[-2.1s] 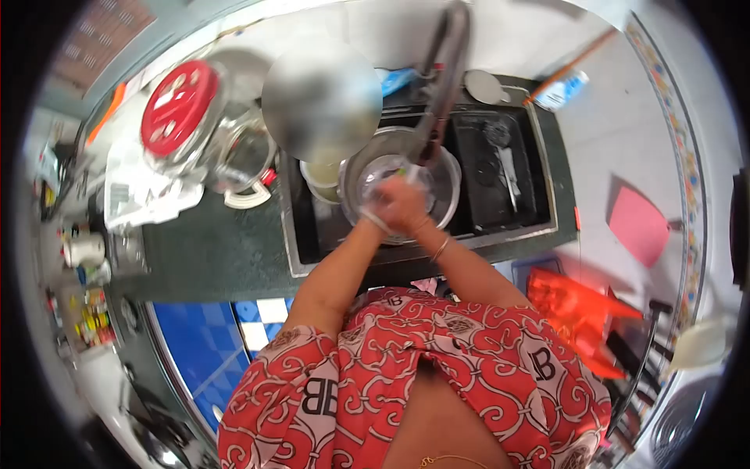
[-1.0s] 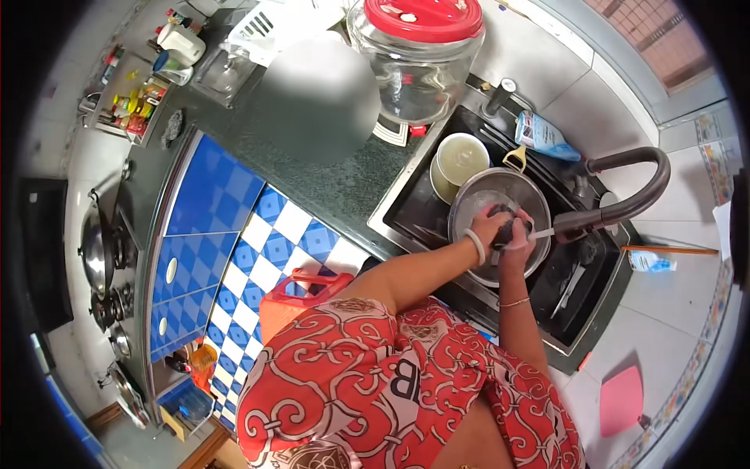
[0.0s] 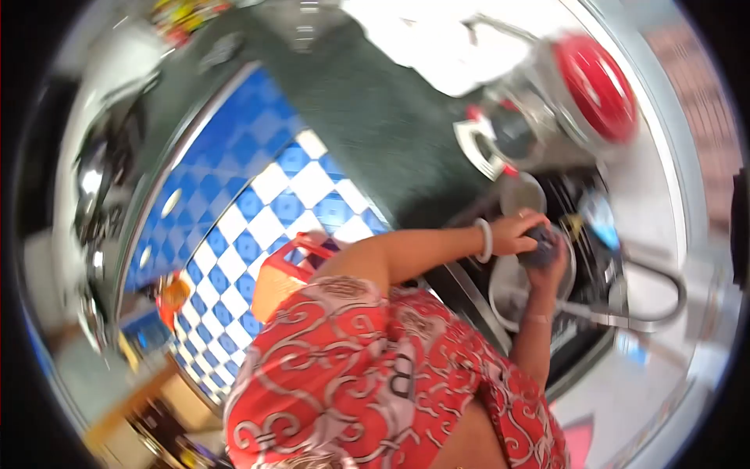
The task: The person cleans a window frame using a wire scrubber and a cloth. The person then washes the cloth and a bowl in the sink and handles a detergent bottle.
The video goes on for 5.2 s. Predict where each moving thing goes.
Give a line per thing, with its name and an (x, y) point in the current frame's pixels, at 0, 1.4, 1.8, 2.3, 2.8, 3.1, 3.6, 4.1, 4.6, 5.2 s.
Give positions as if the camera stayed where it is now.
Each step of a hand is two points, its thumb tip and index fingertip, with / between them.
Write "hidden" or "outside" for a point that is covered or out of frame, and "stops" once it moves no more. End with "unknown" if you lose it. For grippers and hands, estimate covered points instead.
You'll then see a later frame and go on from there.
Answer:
grey and green cloth: (538, 246) (360, 145) (344, 130) hidden hidden hidden hidden hidden hidden hidden
red plastic stool: (287, 276) (275, 307) (285, 294) (258, 307) (296, 301) (254, 312) stops
left hand: (534, 246)/(546, 226) (248, 273)/(250, 269) (265, 320)/(269, 319) (206, 291)/(202, 299) (291, 313)/(296, 314) (231, 344)/(238, 344) (219, 361)/(223, 360) (223, 376)/(229, 375) (185, 416)/(189, 416) (189, 423)/(192, 422)
right hand: (561, 236)/(543, 223) (363, 170)/(358, 144) (350, 148)/(351, 131) (239, 113)/(245, 109) (68, 280)/(67, 284) (55, 327)/(56, 326) (64, 356)/(65, 355) (86, 399)/(87, 400) (99, 421)/(100, 423) (149, 427)/(150, 429)

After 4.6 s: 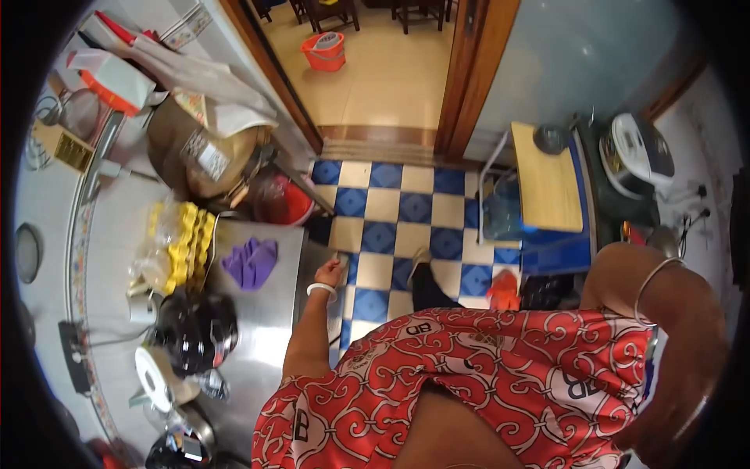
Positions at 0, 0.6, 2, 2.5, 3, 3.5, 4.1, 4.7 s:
yellow detergent bottle: hidden outside outside outside outside outside (358, 5) (414, 38)
left hand: (341, 267)/(338, 263) (333, 167)/(331, 170) (328, 6)/(328, 11) (353, 37)/(354, 41) outside (414, 20)/(415, 24) outside/(372, 0) (414, 20)/(413, 26)

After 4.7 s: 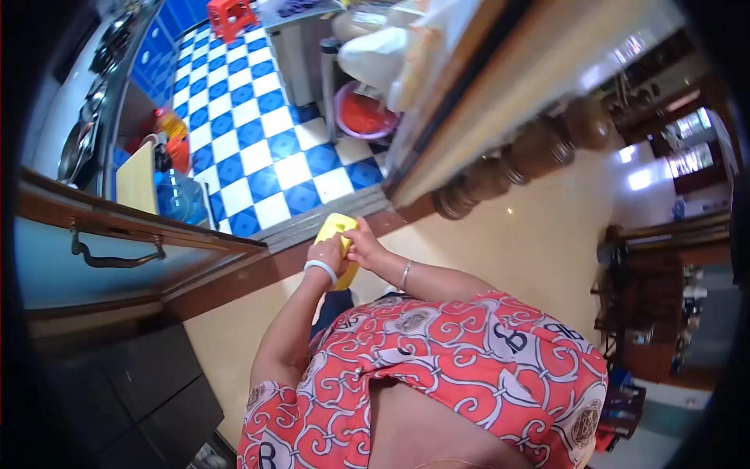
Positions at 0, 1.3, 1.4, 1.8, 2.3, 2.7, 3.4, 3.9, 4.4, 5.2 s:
yellow detergent bottle: (337, 244) (220, 63) (214, 49) (206, 21) (219, 10) (221, 3) outside outside outside outside
left hand: (347, 262)/(338, 244) (207, 50)/(208, 49) (203, 39)/(205, 37) (180, 10)/(181, 4) (156, 97)/(156, 102) (158, 28)/(158, 30) (174, 14)/(175, 15) outside outside outside
right hand: (342, 237)/(347, 223) (212, 51)/(208, 48) (203, 37)/(202, 33) (201, 9)/(205, 7) (215, 4)/(219, 1) outside outside outside outside outside

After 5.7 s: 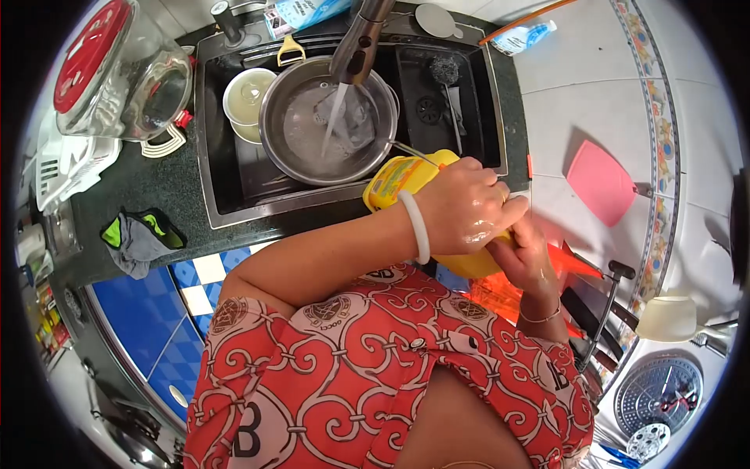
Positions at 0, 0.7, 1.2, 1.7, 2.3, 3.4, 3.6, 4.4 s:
grey and green cloth: (141, 239) (141, 239) (141, 239) (141, 239) (141, 239) (132, 243) (133, 239) (155, 198)
yellow detergent bottle: (428, 199) (418, 195) (418, 190) (420, 187) (467, 212) (553, 179) stops
left hand: (497, 218)/(503, 207) (499, 229)/(497, 217) (496, 226)/(504, 216) (500, 232)/(510, 222) (388, 203)/(406, 182) (153, 232)/(140, 228) (152, 229)/(147, 216) (128, 207)/(125, 197)
right hand: (492, 240)/(491, 213) (490, 247)/(491, 226) (490, 247)/(494, 228) (488, 251)/(492, 227) (519, 236)/(527, 204) (610, 190)/(622, 183) (494, 175)/(496, 156) (336, 142)/(339, 132)

